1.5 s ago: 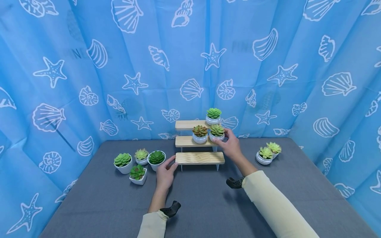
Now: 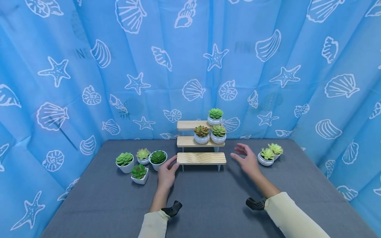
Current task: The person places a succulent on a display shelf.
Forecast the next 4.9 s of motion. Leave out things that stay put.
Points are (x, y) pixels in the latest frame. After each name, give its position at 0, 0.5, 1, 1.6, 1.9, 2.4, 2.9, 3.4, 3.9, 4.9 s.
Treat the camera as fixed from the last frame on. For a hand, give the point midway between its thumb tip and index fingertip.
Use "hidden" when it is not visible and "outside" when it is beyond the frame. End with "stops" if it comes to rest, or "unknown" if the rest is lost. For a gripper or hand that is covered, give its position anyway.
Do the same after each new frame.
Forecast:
pale green succulent in round white ribbed pot: (266, 157) (266, 157) (266, 157) (266, 157) (266, 157) (266, 157) (265, 156) (265, 156) (264, 156) (258, 158)
right hand: (238, 149) (247, 158) (260, 162) (277, 160) (278, 159) (275, 158) (274, 157) (273, 158) (272, 157) (265, 159)

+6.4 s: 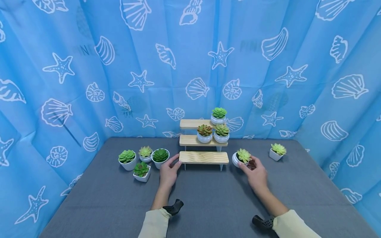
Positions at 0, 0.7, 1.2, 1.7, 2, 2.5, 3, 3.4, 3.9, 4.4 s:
pale green succulent in round white ribbed pot: (241, 158) (231, 155) (224, 154) (219, 154) (216, 154) (209, 154) (207, 154) stops
right hand: (248, 159) (237, 156) (230, 156) (226, 156) (223, 156) (216, 156) (213, 155) stops

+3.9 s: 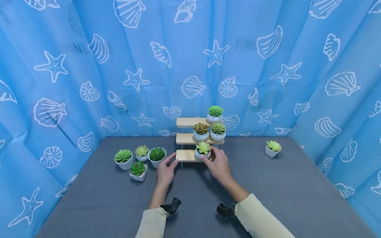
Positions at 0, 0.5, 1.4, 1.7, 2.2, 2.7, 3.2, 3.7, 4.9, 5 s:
right hand: (209, 152) (209, 151) (217, 152) (226, 154) (241, 155) (257, 156) (274, 150) (285, 147) (281, 151) (281, 151)

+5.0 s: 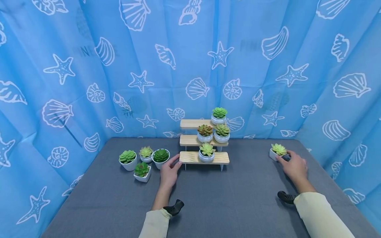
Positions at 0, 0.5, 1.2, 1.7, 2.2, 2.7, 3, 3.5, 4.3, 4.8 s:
pale green succulent in square white pot: (277, 152) (275, 155) (269, 157) (262, 160) (255, 164) (247, 165) (243, 161) (238, 154) (227, 155) (224, 153)
right hand: (287, 154) (284, 157) (278, 159) (271, 161) (263, 166) (255, 165) (252, 161) (246, 155) (236, 154) (232, 153)

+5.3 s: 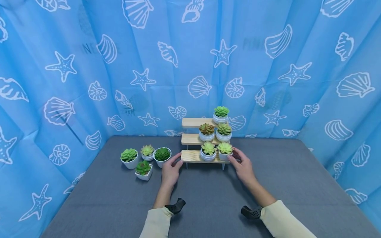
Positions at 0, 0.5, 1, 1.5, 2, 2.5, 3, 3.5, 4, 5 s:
left hand: (185, 156) (185, 156) (185, 156) (185, 156) (184, 156) (185, 156) (185, 156) (184, 156) (181, 168) (149, 178)

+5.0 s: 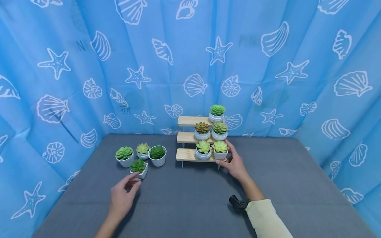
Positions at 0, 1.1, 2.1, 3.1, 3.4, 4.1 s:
dark green succulent in square white pot: (139, 169) (139, 169) (138, 168) (148, 172) (158, 172) (171, 162)
left hand: (143, 177) (139, 173) (138, 170) (149, 173) (159, 172) (172, 161)

